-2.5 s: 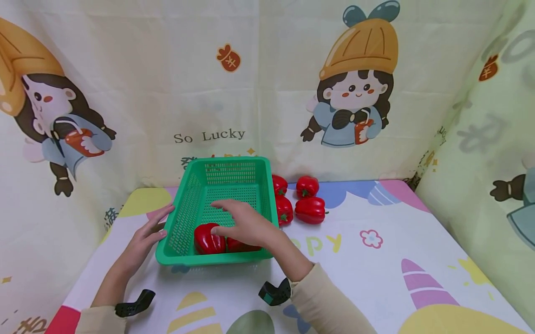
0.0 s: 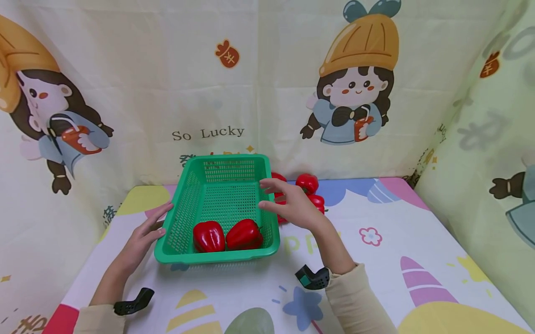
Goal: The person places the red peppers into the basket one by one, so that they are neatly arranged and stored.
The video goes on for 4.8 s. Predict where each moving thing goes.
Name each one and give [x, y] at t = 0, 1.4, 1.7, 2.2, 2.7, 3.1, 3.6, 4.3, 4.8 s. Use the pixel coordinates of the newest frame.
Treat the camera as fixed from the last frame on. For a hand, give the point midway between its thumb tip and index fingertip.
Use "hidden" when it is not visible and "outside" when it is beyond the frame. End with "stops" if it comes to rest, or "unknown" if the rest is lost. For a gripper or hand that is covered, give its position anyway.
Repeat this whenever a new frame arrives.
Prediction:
right hand: [260, 196] [278, 187] [282, 187] [287, 189] [293, 191] [295, 193] [302, 193] [309, 194] [311, 194]

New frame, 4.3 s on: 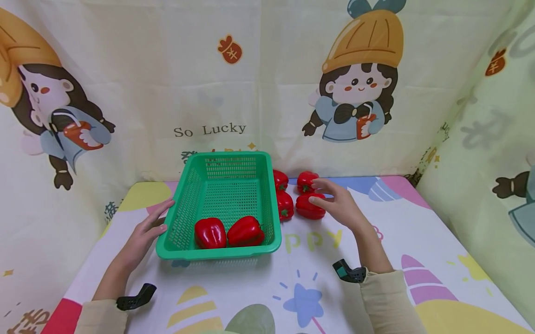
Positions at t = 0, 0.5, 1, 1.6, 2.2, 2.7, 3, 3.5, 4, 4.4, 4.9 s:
right hand: [310, 192] [313, 192] [315, 192] [318, 192] stops

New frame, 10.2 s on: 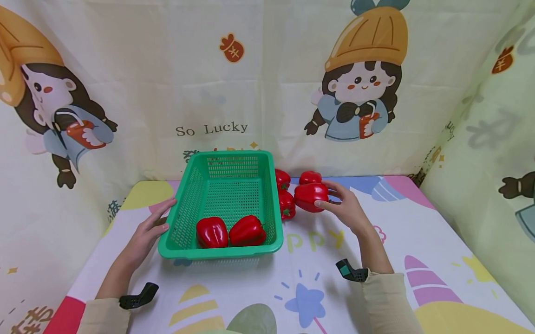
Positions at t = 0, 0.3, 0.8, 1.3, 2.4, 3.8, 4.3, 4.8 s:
red bell pepper: [311, 197] [309, 196] [307, 195] [307, 194] [302, 191] [292, 189] [288, 189] [284, 189]
right hand: [319, 192] [317, 191] [315, 191] [315, 189] [310, 185] [300, 183] [296, 183] [291, 184]

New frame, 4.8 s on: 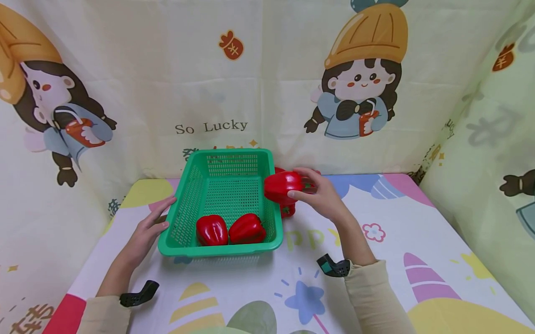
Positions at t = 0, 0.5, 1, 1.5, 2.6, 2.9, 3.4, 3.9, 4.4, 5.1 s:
red bell pepper: [283, 187] [278, 189] [274, 190] [272, 191] [266, 193] [264, 194] [260, 195] [258, 195] stops
right hand: [291, 182] [286, 184] [282, 184] [279, 185] [273, 188] [271, 188] [267, 188] [265, 189] [264, 187] [261, 187]

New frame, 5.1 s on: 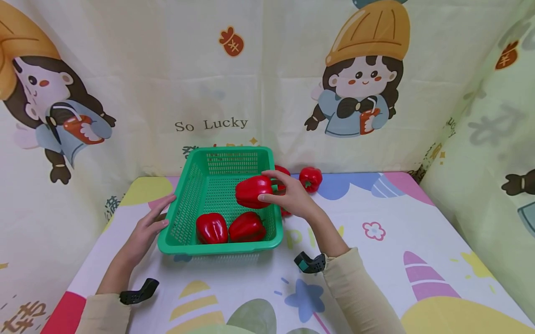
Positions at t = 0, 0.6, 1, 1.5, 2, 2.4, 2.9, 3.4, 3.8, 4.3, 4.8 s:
right hand: [261, 185] [258, 187] [256, 188] [253, 190] [253, 190] [251, 190] [249, 192] [247, 194] [246, 194] [250, 190] [254, 190]

